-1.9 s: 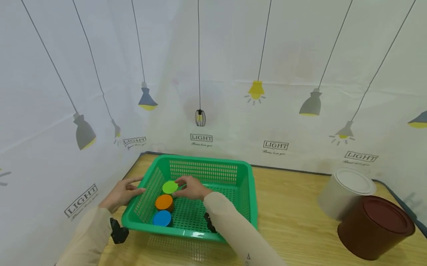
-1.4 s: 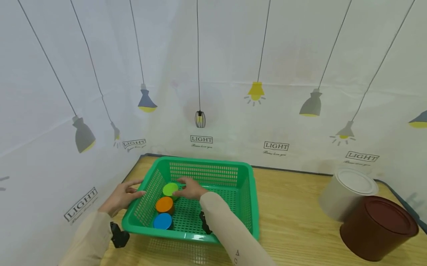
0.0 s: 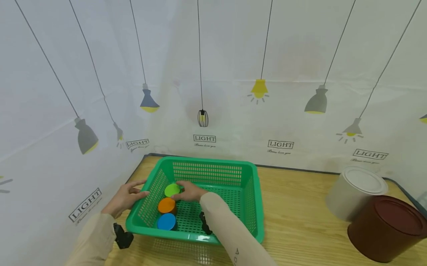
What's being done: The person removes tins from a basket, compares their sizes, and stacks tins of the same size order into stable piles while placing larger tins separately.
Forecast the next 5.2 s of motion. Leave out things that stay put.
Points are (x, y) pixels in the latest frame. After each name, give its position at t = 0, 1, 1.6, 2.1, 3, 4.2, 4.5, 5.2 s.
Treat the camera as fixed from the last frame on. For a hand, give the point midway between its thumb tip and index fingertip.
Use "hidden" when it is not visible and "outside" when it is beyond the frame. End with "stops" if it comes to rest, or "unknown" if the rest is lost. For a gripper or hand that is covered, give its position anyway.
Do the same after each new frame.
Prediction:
lime green round tin: (173, 191) (171, 193) (171, 194) (171, 195) (173, 198) (180, 204) (180, 205) (182, 199)
right hand: (177, 187) (176, 190) (176, 189) (176, 191) (177, 191) (185, 199) (184, 199) (184, 196)

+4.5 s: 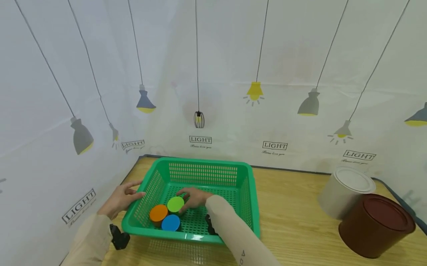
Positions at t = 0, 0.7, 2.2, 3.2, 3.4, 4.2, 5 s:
lime green round tin: (176, 205) (178, 200) (268, 173) (282, 213) (282, 215) stops
right hand: (180, 200) (180, 196) (263, 170) (278, 206) (278, 207) (279, 207) (284, 182)

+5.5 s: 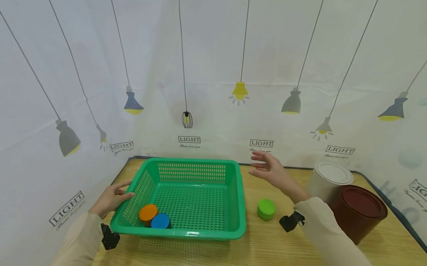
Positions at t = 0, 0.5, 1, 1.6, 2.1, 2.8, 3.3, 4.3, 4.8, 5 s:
blue round tin: (161, 222) (161, 222) (161, 222) (161, 222) (161, 223) (163, 223) (165, 223) (169, 214) stops
right hand: (249, 161) (213, 155) (184, 165) (168, 193) (168, 210) (169, 212) (172, 214) (174, 208) stops

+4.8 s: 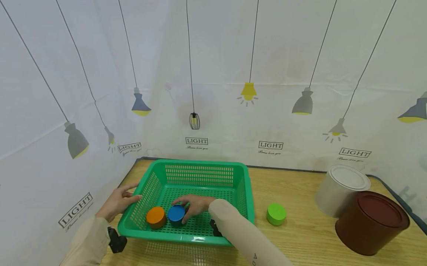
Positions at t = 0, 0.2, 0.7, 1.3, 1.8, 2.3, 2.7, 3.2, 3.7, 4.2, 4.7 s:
blue round tin: (177, 215) (177, 215) (180, 209) (183, 187) (216, 182) (262, 184) (279, 198) (278, 208) stops
right hand: (179, 209) (180, 210) (182, 205) (186, 183) (217, 178) (260, 180) (277, 192) (277, 199) (276, 200) (279, 196) (264, 177)

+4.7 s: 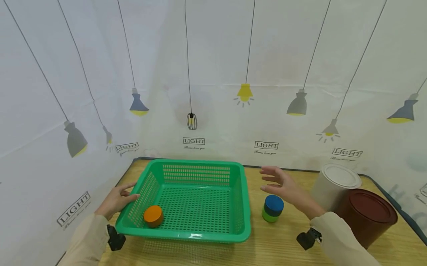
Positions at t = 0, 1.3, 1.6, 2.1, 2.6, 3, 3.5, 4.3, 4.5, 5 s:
orange round tin: (153, 216) (153, 216) (153, 216) (153, 216) (154, 216) (154, 218) (156, 220) (159, 221) (161, 218) (165, 212)
right hand: (259, 175) (177, 185) (175, 188) (172, 194) (162, 205) (159, 210) (164, 211) (163, 215) (166, 212) (169, 205)

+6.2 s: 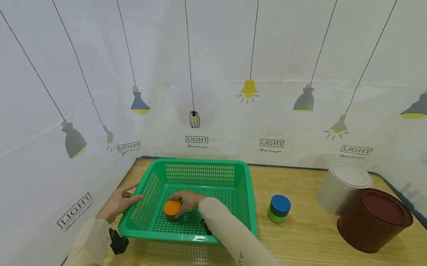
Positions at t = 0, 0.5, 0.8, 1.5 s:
orange round tin: (173, 209) (180, 201) (185, 193) (248, 180)
right hand: (175, 205) (181, 198) (187, 190) (243, 177)

